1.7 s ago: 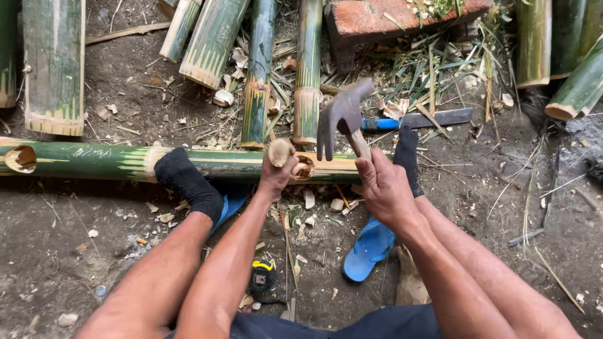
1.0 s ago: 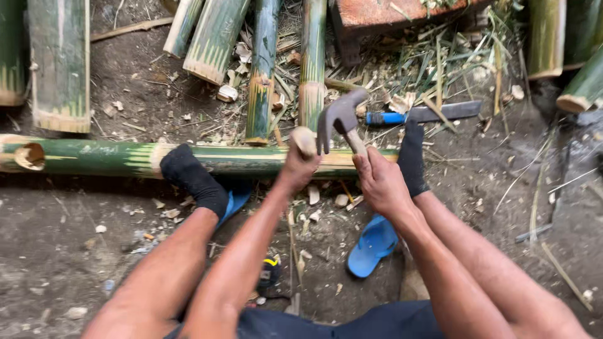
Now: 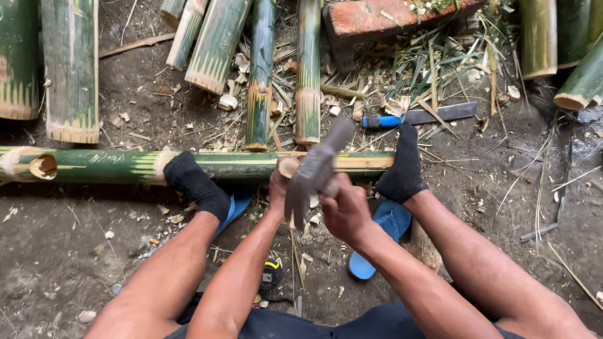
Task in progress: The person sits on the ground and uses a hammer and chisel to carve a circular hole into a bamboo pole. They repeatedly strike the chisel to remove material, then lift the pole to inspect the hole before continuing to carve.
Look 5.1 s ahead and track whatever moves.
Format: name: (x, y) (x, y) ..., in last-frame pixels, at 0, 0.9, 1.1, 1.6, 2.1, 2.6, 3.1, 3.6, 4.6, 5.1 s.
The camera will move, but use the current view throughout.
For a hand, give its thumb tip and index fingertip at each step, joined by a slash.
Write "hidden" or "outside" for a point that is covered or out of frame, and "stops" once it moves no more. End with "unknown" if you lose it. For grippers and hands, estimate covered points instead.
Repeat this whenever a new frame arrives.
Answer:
claw hammer with wooden handle: (322, 181) (325, 147) (300, 174) (392, 167) (367, 177) (353, 153) (318, 131) (312, 143) (310, 136) (342, 124)
chisel with wooden handle: (287, 169) (271, 174) (285, 175) (321, 178) (275, 135) (293, 131) (280, 133) (291, 147) (298, 149) (290, 150)
left hand: (307, 177)/(297, 162) (292, 165)/(281, 162) (300, 172)/(292, 160) (323, 191)/(326, 163) (291, 143)/(291, 129) (299, 144)/(303, 132) (297, 146)/(300, 135) (303, 155)/(302, 152) (308, 160)/(304, 140) (300, 160)/(295, 137)
right hand: (314, 192)/(325, 184) (332, 175)/(345, 175) (303, 185)/(321, 181) (389, 184)/(392, 196) (368, 193)/(373, 204) (357, 175)/(364, 178) (325, 150)/(339, 149) (317, 153)/(333, 152) (315, 143)/(327, 150) (347, 141)/(360, 149)

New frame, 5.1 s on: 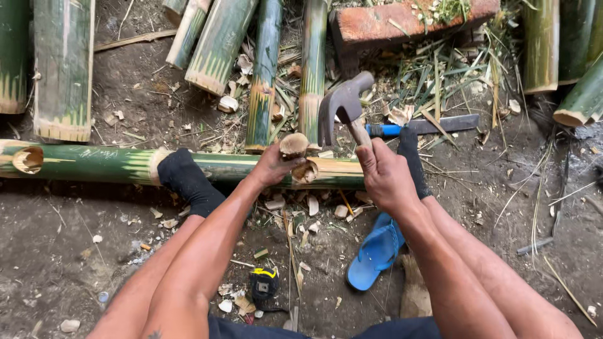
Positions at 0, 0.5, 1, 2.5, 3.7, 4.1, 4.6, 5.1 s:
claw hammer with wooden handle: (355, 127) (330, 134) (325, 243) (318, 238) (330, 244) (379, 187) (333, 152) (327, 175)
chisel with wooden handle: (295, 150) (304, 176) (273, 154) (282, 194) (297, 152) (297, 149) (306, 167) (313, 170)
left hand: (305, 161)/(301, 137) (307, 183)/(312, 168) (283, 153)/(274, 145) (291, 198)/(282, 190) (312, 147)/(297, 128) (317, 144)/(313, 137) (331, 156)/(327, 146) (333, 167)/(324, 144)
right hand: (358, 144)/(370, 153) (338, 153)/(348, 168) (313, 226)/(319, 222) (348, 138)/(343, 134) (341, 252)/(344, 238) (377, 205)/(375, 195) (357, 178)/(361, 165) (350, 190)/(354, 182)

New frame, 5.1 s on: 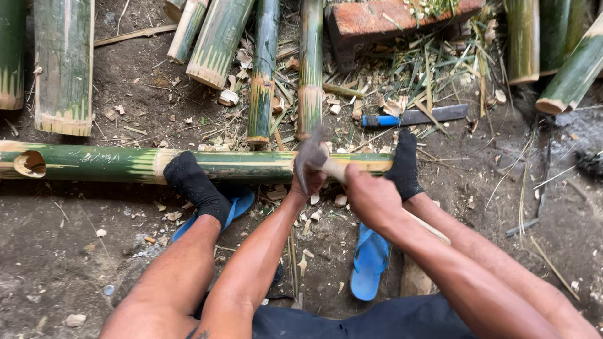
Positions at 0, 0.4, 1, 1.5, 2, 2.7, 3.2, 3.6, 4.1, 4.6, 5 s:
claw hammer with wooden handle: (330, 169) (377, 129) (353, 137) (345, 193) (345, 226) (345, 226) (345, 226) (339, 230) (332, 227) (371, 209) (412, 198)
chisel with wooden handle: (314, 165) (313, 163) (316, 163) (274, 152) (298, 181) (301, 222) stops
short olive-green bamboo tube: (311, 64) (311, 64) (311, 64) (311, 64) (311, 64) (332, 109) (296, 127) (325, 147) (308, 143) (331, 131) (342, 128)
left hand: (331, 162)/(322, 140) (327, 163)/(322, 152) (324, 172)/(324, 159) (274, 132)/(267, 128) (311, 183)/(299, 170) (303, 175)/(300, 176) (317, 110)/(274, 78) (346, 157)/(309, 111) (329, 154)/(291, 105) (344, 148)/(317, 92) (370, 136)/(327, 73)
right hand: (350, 183)/(354, 175) (374, 168)/(378, 154) (365, 178)/(372, 163) (353, 210)/(358, 196) (330, 172)/(333, 166) (350, 145)/(324, 148) (330, 211)/(333, 190) (335, 231)/(339, 225) (329, 227)/(335, 220) (365, 208)/(367, 202) (386, 180)/(384, 181)

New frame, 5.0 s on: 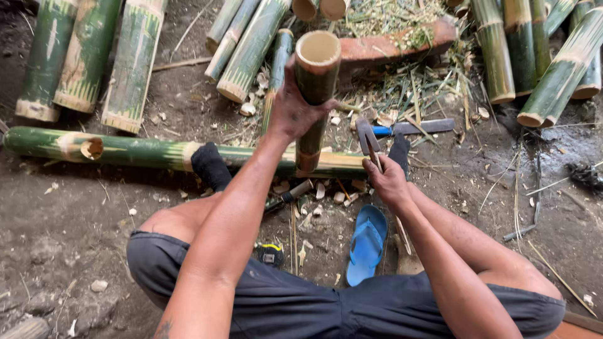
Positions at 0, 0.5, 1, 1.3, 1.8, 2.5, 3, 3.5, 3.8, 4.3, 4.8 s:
claw hammer with wooden handle: (374, 156) (388, 141) (400, 119) (369, 107) (444, 63) (333, 197) (301, 151) stops
short olive-green bamboo tube: (314, 99) (320, 100) (315, 117) (312, 118) (320, 121) (319, 113) (314, 159) (311, 171) (319, 97) (318, 84) (319, 83)
long green bamboo pole with holes: (190, 156) (190, 156) (190, 156) (190, 156) (190, 156) (190, 156) (190, 156) (190, 156) (181, 144) (179, 127) (179, 127)
small yellow pencil: (341, 191) (341, 191) (341, 191) (341, 191) (341, 191) hidden hidden hidden (315, 183) (293, 166) (302, 169)
left hand: (339, 109)/(300, 58) (344, 100)/(308, 56) (340, 129)/(293, 91) (342, 137)/(299, 93) (340, 134)/(310, 85) (341, 129)/(310, 84) (328, 197)/(315, 149) (319, 212)/(315, 168) (328, 129)/(308, 79) (328, 114)/(305, 68) (328, 116)/(304, 69)
right hand: (364, 162)/(365, 166) (379, 152)/(378, 160) (392, 134)/(394, 130) (379, 130)/(390, 129) (427, 84)/(446, 83) (340, 217)/(346, 216) (371, 163)/(375, 168) (333, 183)/(335, 181) (310, 184)/(308, 177) (293, 172)/(291, 161) (299, 172)/(297, 164)

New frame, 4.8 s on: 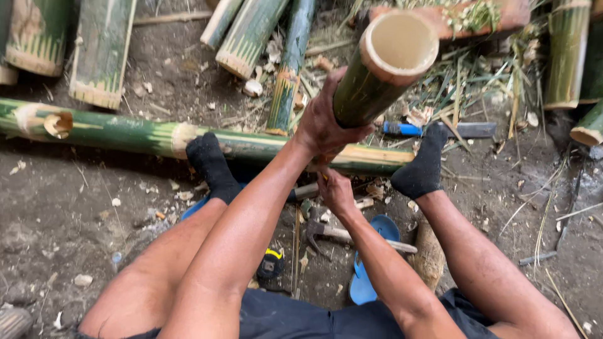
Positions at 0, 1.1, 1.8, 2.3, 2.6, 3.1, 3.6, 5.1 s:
short olive-green bamboo tube: (366, 92) (364, 97) (359, 177) (329, 258) (327, 249) (332, 246) (342, 242) (346, 60)
long green bamboo pole with holes: (184, 141) (184, 141) (191, 147) (184, 145) (184, 145) (184, 145) (184, 145) (196, 134)
small yellow pencil: (323, 176) (348, 166) (335, 166) (326, 166) (328, 160) (336, 151) (362, 172) (339, 205)
left hand: (370, 134)/(348, 70) (372, 133)/(348, 71) (356, 198)/(354, 143) (305, 261)/(346, 239) (308, 257)/(346, 233) (309, 252)/(346, 226) (313, 252)/(355, 230) (294, 179)/(308, 140)
right hand: (318, 176)/(316, 167) (343, 163)/(343, 159) (355, 157)/(354, 153) (322, 166)/(318, 162) (322, 162)/(318, 158) (331, 157)/(329, 156) (353, 171)/(352, 169) (343, 227)/(337, 204)

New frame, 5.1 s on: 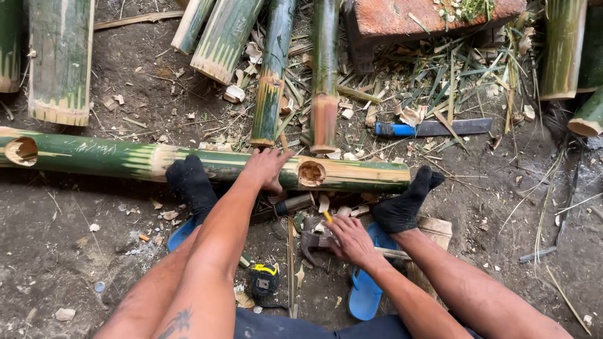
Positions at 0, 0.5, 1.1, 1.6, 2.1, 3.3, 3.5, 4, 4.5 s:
claw hammer with wooden handle: (334, 244) (331, 247) (362, 204) (387, 188) (373, 172) (337, 218) (357, 196) (358, 188) (317, 195)
chisel with wooden handle: (286, 206) (294, 207) (305, 147) (318, 146) (312, 157) (310, 199) (337, 184) (300, 151) (282, 163)
long green bamboo pole with holes: (168, 163) (167, 176) stops
left hand: (280, 191)/(293, 149) (288, 218)/(289, 197) (325, 143)/(308, 112) (330, 145)/(323, 123) (327, 155)/(314, 132) (326, 169)/(315, 142) (345, 179)/(344, 162) (317, 146)/(304, 132) (311, 153)/(300, 148)
right hand: (332, 240)/(325, 216) (332, 247)/(332, 237) (354, 197)/(358, 193) (378, 184)/(382, 175) (362, 168)/(369, 158) (338, 185)/(340, 174) (355, 197)/(364, 185) (356, 187)/(364, 174) (337, 185)/(344, 167)

